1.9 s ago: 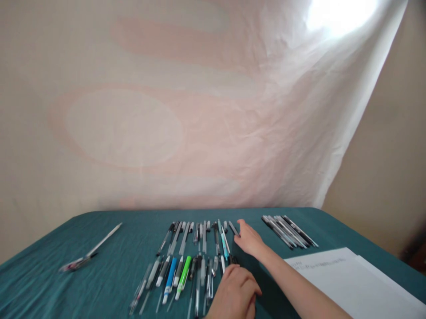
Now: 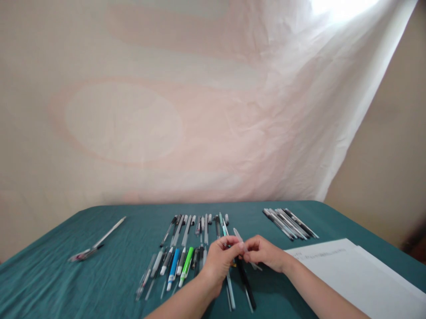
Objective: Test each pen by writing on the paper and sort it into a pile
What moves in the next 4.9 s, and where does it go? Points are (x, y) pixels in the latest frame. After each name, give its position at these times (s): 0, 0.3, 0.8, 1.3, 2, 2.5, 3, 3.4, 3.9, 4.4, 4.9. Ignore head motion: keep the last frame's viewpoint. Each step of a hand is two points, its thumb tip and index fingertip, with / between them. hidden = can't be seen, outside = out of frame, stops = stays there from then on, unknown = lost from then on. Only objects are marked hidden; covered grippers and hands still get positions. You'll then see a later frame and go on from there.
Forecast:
clear gel pen barrel: (244, 245) (226, 224) (205, 220) (210, 224) (234, 241) (236, 245) (234, 244) (234, 245) (231, 243) stops
thin black ink refill: (248, 257) (251, 261) (247, 248) (245, 247) hidden hidden hidden hidden hidden hidden hidden
small black pen end plug: hidden hidden hidden hidden hidden hidden hidden hidden (254, 248) (250, 241) (252, 243)
left hand: (245, 244)/(242, 245) (224, 221)/(222, 222) (203, 217)/(203, 218) (209, 220)/(208, 223) (230, 239)/(232, 238) (234, 242)/(236, 243) (231, 240)/(233, 242) (231, 241)/(233, 242) (230, 241)/(231, 242) stops
right hand: (244, 260)/(244, 262) (245, 261)/(242, 260) (246, 250)/(246, 250) (245, 249)/(244, 251) (251, 222)/(248, 235) (252, 221)/(247, 237) (235, 225)/(231, 224) (232, 227)/(228, 227) (248, 239)/(247, 241) (255, 247)/(251, 243) (254, 248)/(252, 245)

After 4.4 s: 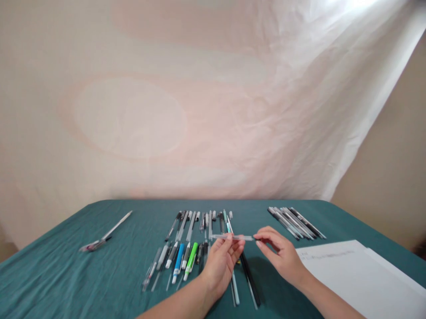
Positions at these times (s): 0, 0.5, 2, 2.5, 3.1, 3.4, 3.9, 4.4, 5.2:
right hand: (261, 244)/(256, 240) (259, 245)/(257, 242) (259, 244)/(260, 255) (258, 245)/(257, 254) (257, 247)/(256, 245) (257, 246)/(259, 252) (257, 247)/(259, 253) (258, 246)/(261, 261) (257, 244)/(258, 262)

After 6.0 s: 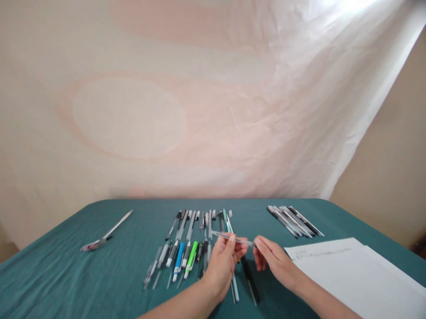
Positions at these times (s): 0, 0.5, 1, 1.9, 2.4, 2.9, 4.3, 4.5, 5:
clear gel pen barrel: (234, 238) (234, 238) (234, 239) (274, 248) (331, 230) hidden (334, 245) stops
left hand: (235, 235)/(236, 238) (234, 235)/(236, 238) (235, 235)/(236, 239) (264, 269)/(275, 277) (278, 311)/(282, 289) (278, 312)/(282, 289) (268, 307)/(274, 289) stops
right hand: (257, 241)/(257, 258) (255, 241)/(258, 260) (255, 242)/(258, 262) (268, 243)/(252, 234) (318, 228)/(311, 226) unknown

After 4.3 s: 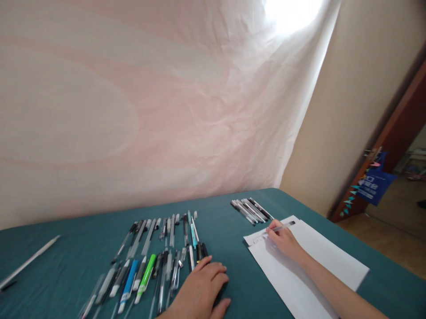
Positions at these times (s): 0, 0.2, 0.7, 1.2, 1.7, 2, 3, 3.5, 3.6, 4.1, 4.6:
clear gel pen barrel: (280, 229) (281, 229) (281, 229) (286, 226) (238, 225) (202, 211) (237, 259) (245, 257) (246, 253) (244, 247) (238, 248)
clear pen cap: (196, 214) (196, 214) (196, 214) (196, 214) (196, 214) (196, 215) (214, 258) (215, 255) (213, 249) (212, 249) (215, 252)
left hand: (227, 306)/(233, 285) (227, 305)/(234, 284) (228, 304)/(234, 284) (228, 304)/(234, 284) (229, 309)/(232, 286) (231, 304)/(229, 286) (214, 275)/(221, 254) (214, 256)/(213, 255) (210, 250)/(209, 251) (208, 249)/(209, 250) (211, 251)/(213, 252)
right hand: (269, 230)/(271, 234) (270, 231)/(273, 235) (270, 229)/(273, 235) (274, 226)/(277, 234) (229, 224)/(226, 221) (197, 215)/(198, 208) (218, 260)/(223, 250) (235, 246)/(224, 245) (241, 241)/(225, 245) (241, 234)/(233, 248) (235, 236)/(227, 251)

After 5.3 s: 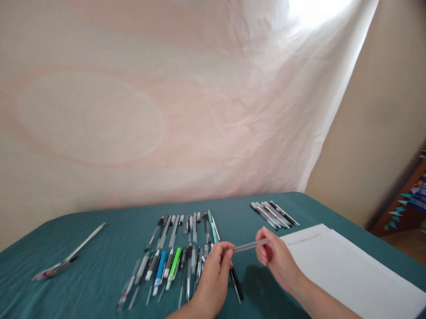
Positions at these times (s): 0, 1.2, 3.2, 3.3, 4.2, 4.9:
clear gel pen barrel: (250, 245) (250, 257) (283, 213) stops
turquoise pen barrel: (214, 230) (214, 230) (214, 230) (214, 230) (217, 232) (226, 230)
white pen refill: (216, 229) (216, 229) (216, 229) (216, 229) (217, 226) (230, 213)
left hand: (232, 253)/(237, 253) (237, 261)/(241, 267) (238, 264)/(240, 259) (240, 267)/(242, 261) (246, 281)/(251, 273) (233, 258)/(232, 250)
right hand: (263, 231)/(260, 246) (263, 235)/(261, 254) (286, 210)/(286, 211) unknown

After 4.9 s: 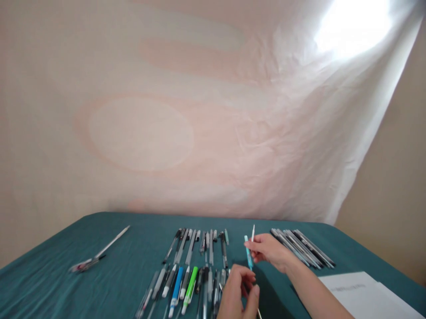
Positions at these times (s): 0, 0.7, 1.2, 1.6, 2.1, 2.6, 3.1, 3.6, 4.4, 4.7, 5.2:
turquoise pen barrel: (249, 253) (252, 269) (253, 275) (253, 273) (251, 275) (254, 277) (256, 280) stops
white pen refill: (253, 235) (261, 247) (268, 240) (262, 249) (253, 254) (260, 258) (266, 261) (269, 264) (274, 265) (273, 264) (269, 262)
gray-green pen grip section: (226, 236) (226, 236) (226, 236) (226, 236) (226, 236) (226, 236) (231, 239) (240, 237) (296, 242) (294, 245) (287, 247)
left hand: (257, 290)/(256, 279) (257, 280)/(255, 267) (255, 284)/(256, 275) (257, 285)/(258, 273) (257, 284)/(256, 278) (259, 286)/(259, 285) (260, 288)/(260, 287) (261, 289)/(260, 290) (259, 288)/(260, 287) stops
right hand: (244, 244)/(249, 250) (257, 253)/(255, 258) (263, 241)/(262, 244) (258, 260)/(256, 261) (252, 259)/(251, 262) (228, 231)/(231, 229) (232, 241)/(232, 234) (240, 236)/(240, 238) (292, 244)/(289, 241) (290, 247)/(287, 244) (280, 254)/(279, 249)

